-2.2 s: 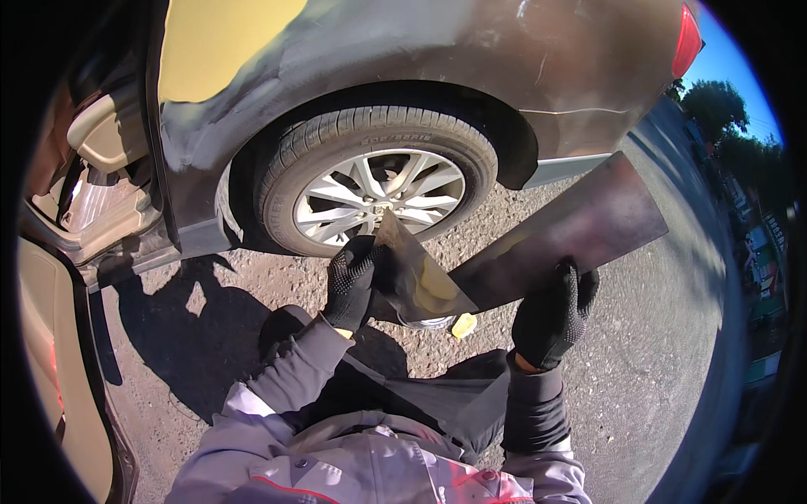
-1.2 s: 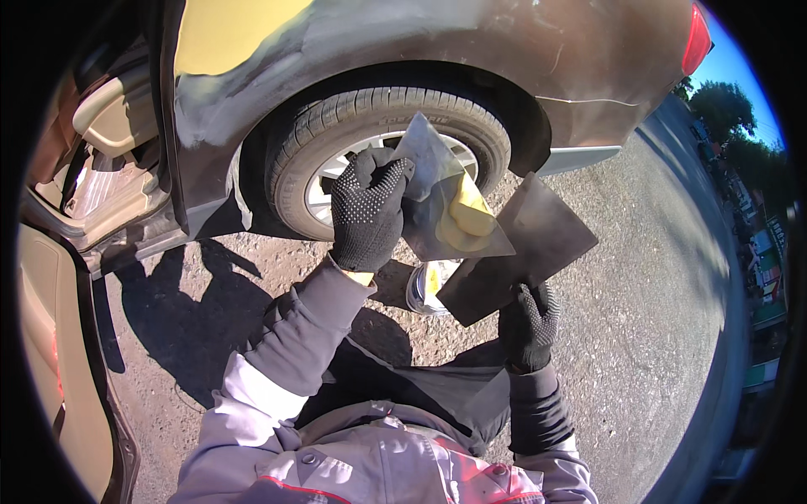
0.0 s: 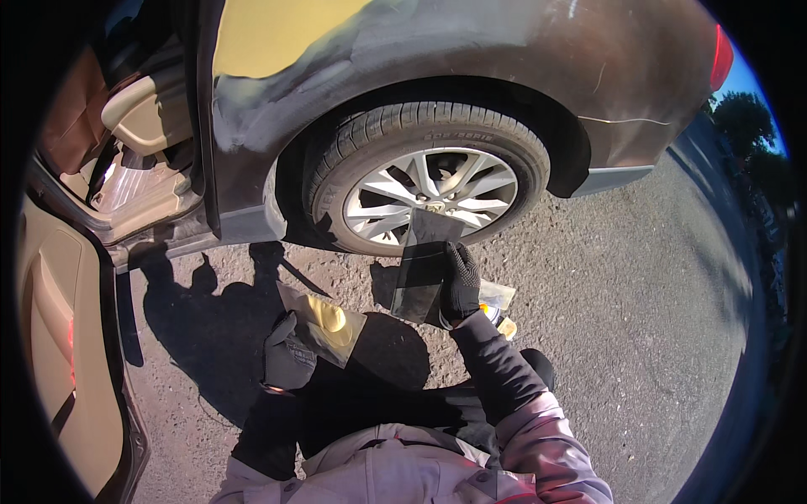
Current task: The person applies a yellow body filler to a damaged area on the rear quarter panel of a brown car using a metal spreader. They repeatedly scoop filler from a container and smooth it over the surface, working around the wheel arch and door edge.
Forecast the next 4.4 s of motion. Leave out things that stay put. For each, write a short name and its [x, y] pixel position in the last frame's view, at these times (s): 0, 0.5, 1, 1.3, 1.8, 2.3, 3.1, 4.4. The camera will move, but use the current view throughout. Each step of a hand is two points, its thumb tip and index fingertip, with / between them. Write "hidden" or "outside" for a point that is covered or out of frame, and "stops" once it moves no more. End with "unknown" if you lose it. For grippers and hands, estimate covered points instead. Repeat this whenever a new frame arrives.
metal plate with yellow filler: [323, 323] [293, 365] [326, 341] [336, 340] [354, 314] [331, 300] [322, 308] [312, 288]
long dark metal spreader: [425, 267] [383, 263] [381, 254] stops
small metal spreader with blue grip: [497, 297] [497, 297] [497, 297] [498, 290] [571, 247] hidden hidden hidden
left hand: [289, 316]/[293, 312] [282, 377]/[276, 373] [297, 341]/[310, 329] [308, 335]/[316, 326] [312, 313]/[324, 306] [300, 309]/[311, 312] [305, 333]/[295, 311] [287, 298]/[292, 297]
right hand: [443, 252]/[437, 247] [390, 236]/[385, 236] [515, 259]/[524, 259] [493, 303]/[498, 312] [566, 247]/[565, 241] unknown

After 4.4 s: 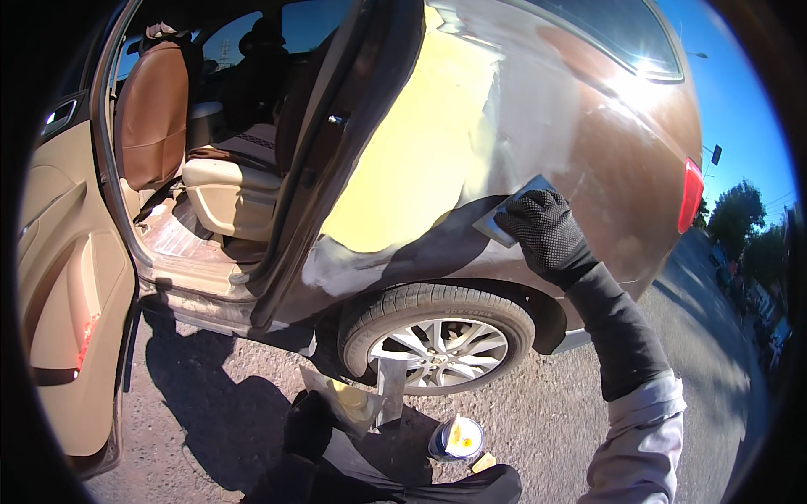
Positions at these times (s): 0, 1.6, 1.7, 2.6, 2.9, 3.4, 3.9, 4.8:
metal plate with yellow filler: [343, 399] [295, 316] [281, 333] [358, 203] [247, 185] [194, 169] [240, 123] [255, 142]
small metal spreader with blue grip: [512, 212] [466, 84] [460, 87] outside outside outside outside [413, 68]
left hand: [321, 401]/[325, 402] [234, 298]/[242, 292] [226, 318]/[228, 311] [232, 138]/[285, 144] [267, 175]/[298, 168] [197, 143]/[228, 142] [231, 111]/[252, 98] [262, 121]/[274, 123]
right hand: [526, 227]/[506, 220] [462, 136]/[431, 97] [455, 138]/[426, 100] [492, 95]/[452, 73] [419, 48]/[390, 92] outside/[371, 5] [285, 39]/[282, 50] [410, 117]/[421, 121]

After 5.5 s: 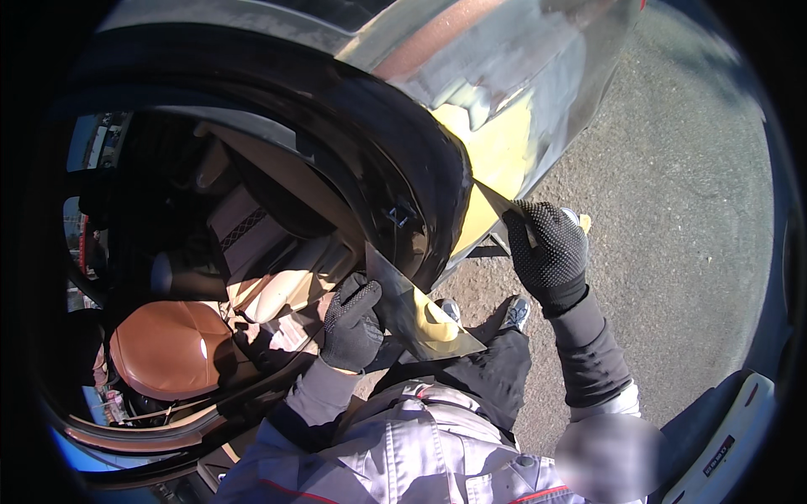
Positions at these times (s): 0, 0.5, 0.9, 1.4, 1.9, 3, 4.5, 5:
metal plate with yellow filler: [416, 312] [419, 315] [416, 314] [415, 312] [412, 314] [401, 318] [389, 313] [396, 318]
small metal spreader with blue grip: [502, 207] [491, 219] [486, 226] [480, 235] [473, 245] [463, 263] [464, 286] [464, 289]
left hand: [378, 300]/[373, 280] [371, 291]/[376, 284] [375, 293]/[378, 280] [375, 287]/[383, 279] [369, 291]/[375, 280] [362, 292]/[367, 283] [356, 291]/[364, 282] [368, 307]/[370, 291]
right hand: [514, 219]/[516, 211] [501, 232]/[502, 222] [494, 239]/[497, 231] [489, 248]/[491, 240] [483, 260]/[484, 247] [469, 275]/[472, 267] [465, 288]/[471, 290] [468, 290]/[474, 290]

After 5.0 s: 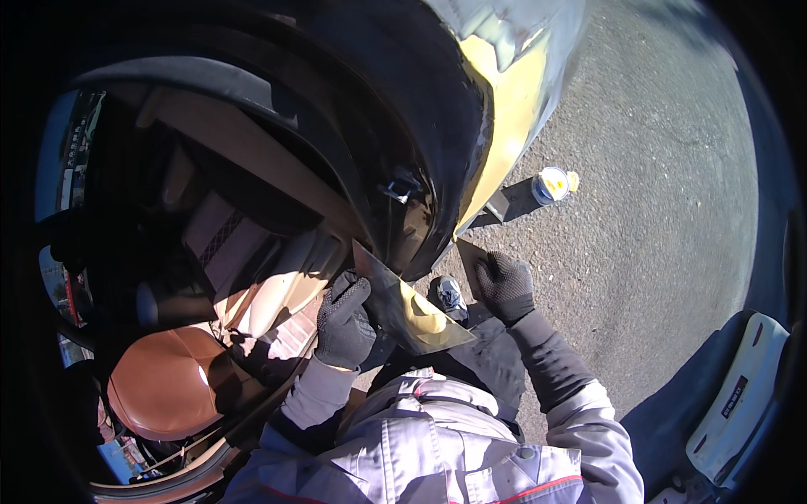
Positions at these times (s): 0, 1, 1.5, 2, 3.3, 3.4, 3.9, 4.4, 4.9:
metal plate with yellow filler: [407, 309] [405, 312] [468, 276] [501, 271] [469, 335] [419, 319] [366, 264] [371, 271] [424, 284]
small metal spreader with blue grip: [473, 265] [476, 278] [529, 346] [609, 307] [592, 351] [520, 368] [486, 264] [481, 262] [506, 266]
left hand: [373, 302]/[373, 284] [373, 304]/[371, 287] [393, 260]/[405, 238] [396, 267]/[393, 217] [402, 330]/[399, 301] [347, 303]/[361, 280] [333, 226]/[347, 216] [330, 233]/[340, 219] [380, 265]/[374, 236]
right hand: [478, 265]/[483, 263] [483, 273]/[488, 273] [553, 373]/[541, 349] [623, 318]/[619, 300] [602, 374]/[596, 339] [536, 391]/[530, 359] [497, 274]/[488, 272] [491, 264]/[487, 272] [513, 265]/[518, 267]

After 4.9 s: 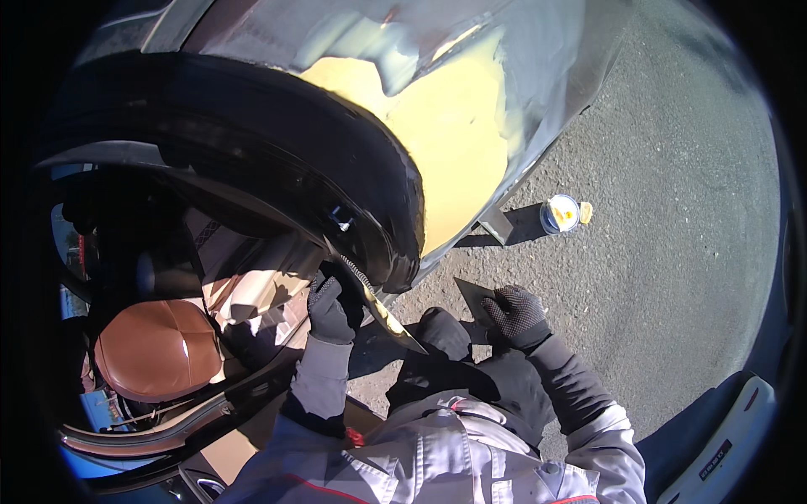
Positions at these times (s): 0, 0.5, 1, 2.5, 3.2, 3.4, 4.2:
metal plate with yellow filler: [378, 309] [397, 282] [402, 257] [397, 252] [402, 242] [405, 240] [405, 249]
small metal spreader with blue grip: [478, 301] [460, 281] [443, 278] [443, 302] [488, 215] [494, 198] [498, 183]
left hand: [336, 283]/[335, 253] [343, 257]/[356, 252] [354, 242]/[359, 235] [365, 254]/[369, 243] [374, 242]/[354, 227] [372, 244]/[360, 226] [375, 248]/[365, 234]
right hand: [484, 302]/[491, 304] [469, 282]/[473, 280] [451, 281]/[457, 276] [455, 307]/[452, 297] [509, 215]/[491, 204] [521, 193]/[493, 185] [521, 171]/[492, 160]

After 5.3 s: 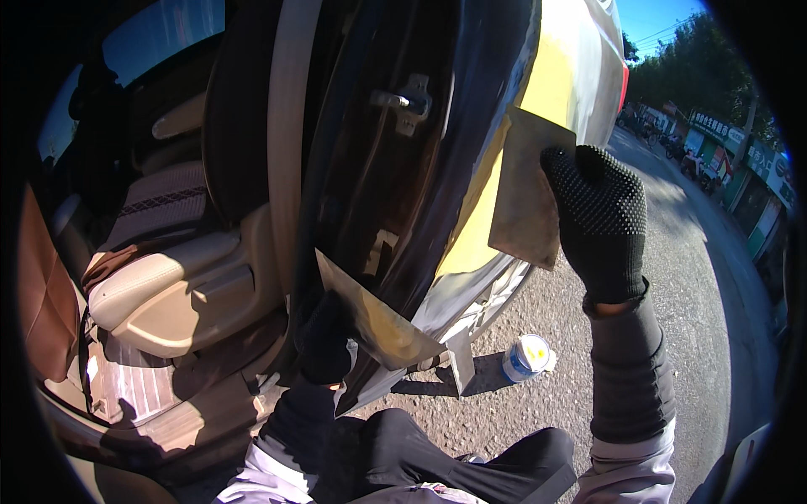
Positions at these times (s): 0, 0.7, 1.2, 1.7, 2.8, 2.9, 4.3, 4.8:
metal plate with yellow filler: [376, 320] [376, 321] [377, 322] [378, 321] [376, 318] [373, 318] [412, 425] [367, 345]
small metal spreader with blue grip: [531, 186] [507, 213] [495, 223] [489, 227] [473, 241] [457, 249] [442, 374] [431, 413]
left hand: [331, 305]/[325, 278] [328, 306]/[324, 277] [324, 303]/[316, 269] [328, 303]/[321, 274] [324, 301]/[323, 270] [323, 300]/[321, 272] [423, 376]/[438, 347] [312, 327]/[319, 305]
right hand: [558, 170]/[547, 159] [531, 201]/[532, 208] [518, 219]/[515, 214] [511, 225]/[507, 209] [492, 238]/[495, 228] [472, 258]/[474, 248] [457, 366]/[453, 356] [447, 431]/[453, 420]

